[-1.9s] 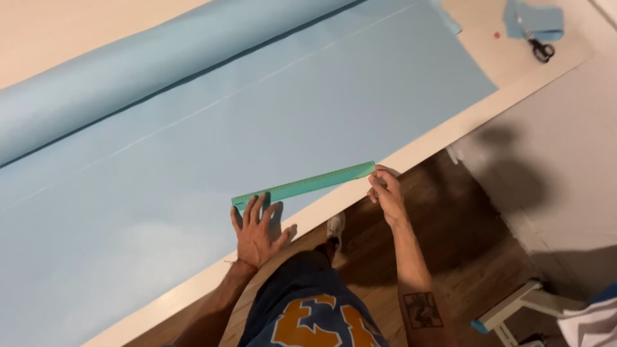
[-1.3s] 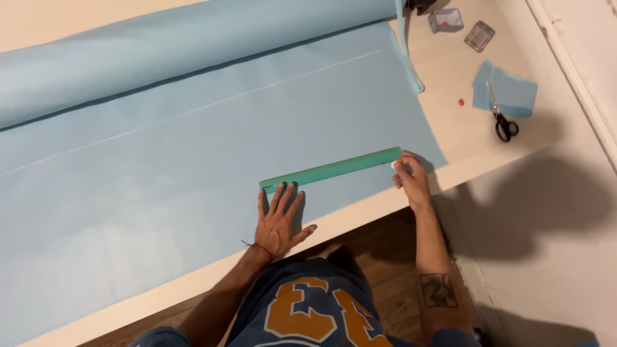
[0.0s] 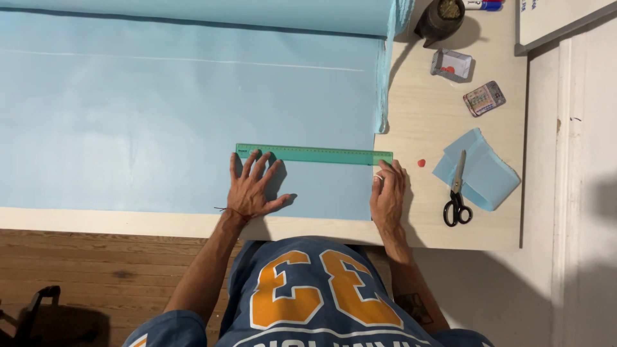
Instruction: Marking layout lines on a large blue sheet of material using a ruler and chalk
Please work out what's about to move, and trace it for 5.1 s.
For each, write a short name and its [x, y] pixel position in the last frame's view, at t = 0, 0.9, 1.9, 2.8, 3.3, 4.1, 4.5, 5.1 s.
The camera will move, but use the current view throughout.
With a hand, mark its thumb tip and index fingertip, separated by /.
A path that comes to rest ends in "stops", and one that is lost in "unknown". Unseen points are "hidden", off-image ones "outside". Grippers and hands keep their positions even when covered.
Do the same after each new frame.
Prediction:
white tailor's chalk: [379, 176] [384, 177] [386, 174] [384, 173] [383, 174] [383, 173] [383, 175] [348, 150]
right hand: [375, 176]/[378, 176] [382, 177]/[385, 164] [384, 169]/[386, 162] [381, 173]/[383, 166] [380, 172]/[381, 169] [381, 172]/[381, 170] [380, 174]/[382, 171] [349, 152]/[358, 150]

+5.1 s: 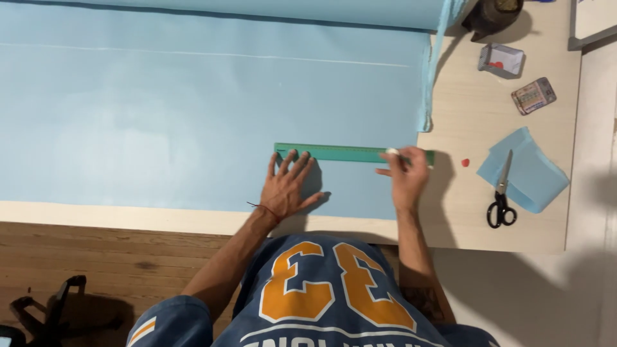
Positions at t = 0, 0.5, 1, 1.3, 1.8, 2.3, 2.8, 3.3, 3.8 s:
green plastic ruler: [354, 154] [350, 154] [347, 153] [346, 152] [346, 153] [346, 154] [348, 153] [350, 158] [349, 202]
white tailor's chalk: [391, 151] [283, 140] [282, 139] [283, 137] [284, 140] [286, 143] [405, 145] [431, 175] [432, 217]
left hand: [324, 194]/[313, 159] [311, 209]/[312, 166] [307, 209]/[312, 165] [308, 208]/[313, 164] [308, 209]/[313, 165] [307, 210]/[313, 165] [308, 207]/[310, 164] [314, 199]/[306, 168] [311, 232]/[305, 210]
right hand: [393, 153]/[402, 151] [281, 143]/[282, 139] [283, 141]/[282, 138] [283, 138]/[284, 136] [280, 139]/[283, 136] [283, 138]/[283, 136] [407, 142]/[412, 141] [433, 174]/[435, 170] [434, 218]/[435, 213]

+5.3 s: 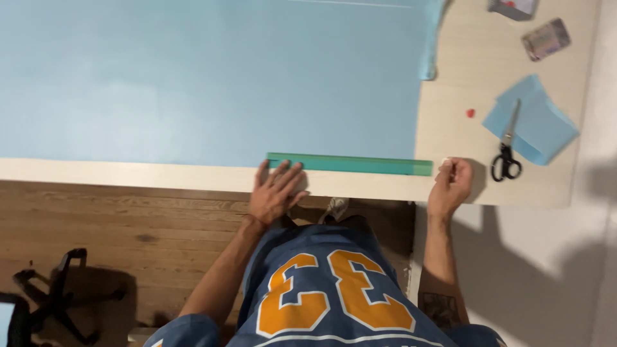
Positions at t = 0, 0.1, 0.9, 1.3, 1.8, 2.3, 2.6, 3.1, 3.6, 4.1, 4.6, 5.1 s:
green plastic ruler: [349, 164] [348, 163] [344, 164] [338, 163] [336, 165] [336, 164] [340, 166] [343, 164] [355, 174] [269, 130] [205, 112] [199, 106]
white tailor's chalk: [446, 162] [419, 147] [279, 151] [283, 149] [284, 151] [283, 149] [288, 135] [397, 149] [419, 117] [430, 105] [383, 154] [306, 108]
left hand: [308, 188]/[306, 170] [306, 189]/[305, 170] [293, 193]/[302, 179] [289, 186]/[298, 178] [290, 186]/[299, 176] [289, 183]/[299, 174] [288, 187]/[302, 174] [301, 197]/[308, 171] [322, 179]/[325, 172] [224, 105]/[228, 105] [218, 68]/[223, 69] [199, 126]/[192, 108]
right hand: [451, 163]/[453, 160] [421, 150]/[424, 146] [278, 151]/[279, 147] [281, 151]/[282, 148] [281, 149]/[284, 147] [280, 147]/[282, 145] [288, 130]/[288, 125] [401, 146]/[401, 145] [423, 113]/[421, 111] [435, 102]/[432, 100] [388, 151]/[388, 149] [307, 107]/[306, 106]

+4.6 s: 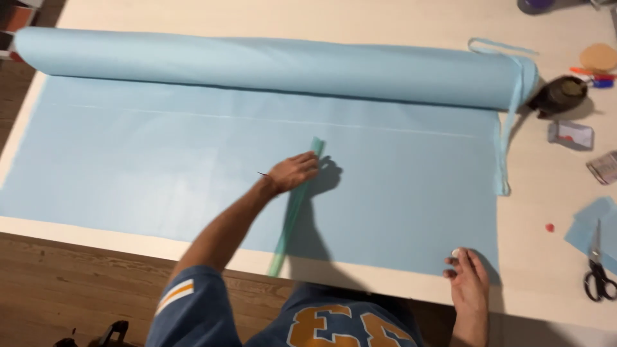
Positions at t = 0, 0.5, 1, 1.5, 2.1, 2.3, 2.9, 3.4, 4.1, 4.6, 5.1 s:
green plastic ruler: [297, 204] [292, 199] [304, 206] [328, 211] [328, 208] [333, 204] [350, 185] stops
white tailor's chalk: [456, 254] [390, 208] [267, 318] [383, 226] [426, 205] [436, 222] [429, 255] [429, 254] [428, 252] [428, 253] [424, 238]
left hand: [313, 171]/[316, 172] [288, 215]/[286, 200] [331, 233]/[315, 241] [328, 235]/[327, 212] [325, 225]/[335, 173] [330, 221]/[339, 168] [349, 209]/[353, 158] [353, 212]/[358, 162] stops
right hand: [461, 251]/[460, 249] [391, 208]/[389, 207] [271, 318]/[219, 244] [385, 224]/[379, 192] [428, 206]/[461, 130] [441, 221]/[443, 200] [432, 253]/[431, 245] [431, 252]/[430, 246] [430, 250]/[429, 244] [430, 251]/[429, 246] [428, 238]/[426, 232]

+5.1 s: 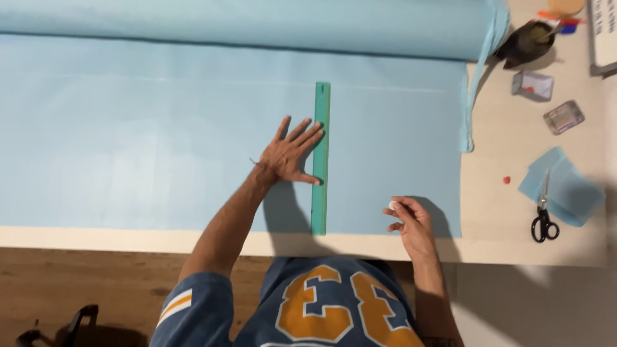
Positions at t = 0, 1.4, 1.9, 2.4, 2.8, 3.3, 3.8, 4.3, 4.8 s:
green plastic ruler: [321, 158] [320, 155] [320, 157] [256, 176] [273, 165] stops
white tailor's chalk: [392, 205] [335, 146] [344, 225] [347, 230] [351, 185] [343, 180] [344, 179] [344, 179] [336, 162]
left hand: [321, 185]/[324, 131] [321, 181]/[324, 128] [323, 185]/[322, 131] [257, 200]/[235, 176] [268, 193]/[248, 167] [233, 193]/[216, 165] [232, 193]/[219, 167] [232, 194]/[220, 168] [227, 201]/[216, 168]
right hand: [396, 205]/[395, 199] [333, 146]/[337, 150] [343, 227]/[348, 216] [349, 228]/[346, 221] [350, 184]/[352, 183] [341, 179]/[344, 179] [342, 178]/[344, 178] [342, 178]/[344, 177] [338, 162]/[341, 160]

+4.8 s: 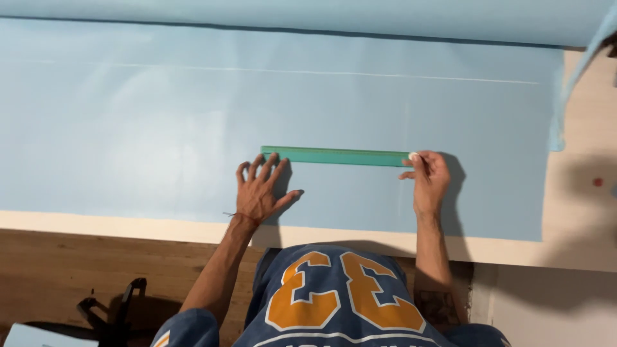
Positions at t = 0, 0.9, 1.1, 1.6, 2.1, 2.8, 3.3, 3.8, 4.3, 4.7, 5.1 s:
green plastic ruler: [342, 156] [329, 153] [327, 154] [325, 156] [327, 155] [329, 156] [340, 155] [340, 207] [340, 213] stops
white tailor's chalk: [414, 156] [266, 139] [272, 140] [273, 140] [269, 140] [359, 130] [420, 172] [429, 223] [424, 228] stops
left hand: [300, 193]/[288, 160] [284, 197]/[279, 160] [284, 198]/[279, 161] [284, 198]/[279, 161] [285, 197]/[281, 161] [284, 198]/[279, 161] [284, 186]/[273, 161] [278, 227]/[268, 209] [286, 239]/[275, 220] stops
right hand: [416, 156]/[419, 154] [265, 143]/[266, 141] [274, 140]/[274, 137] [271, 142]/[272, 139] [268, 141]/[268, 139] [359, 129]/[366, 124] [425, 170]/[425, 164] [432, 222]/[430, 219] [424, 229]/[424, 224] [428, 231]/[426, 224] [424, 228]/[423, 223]

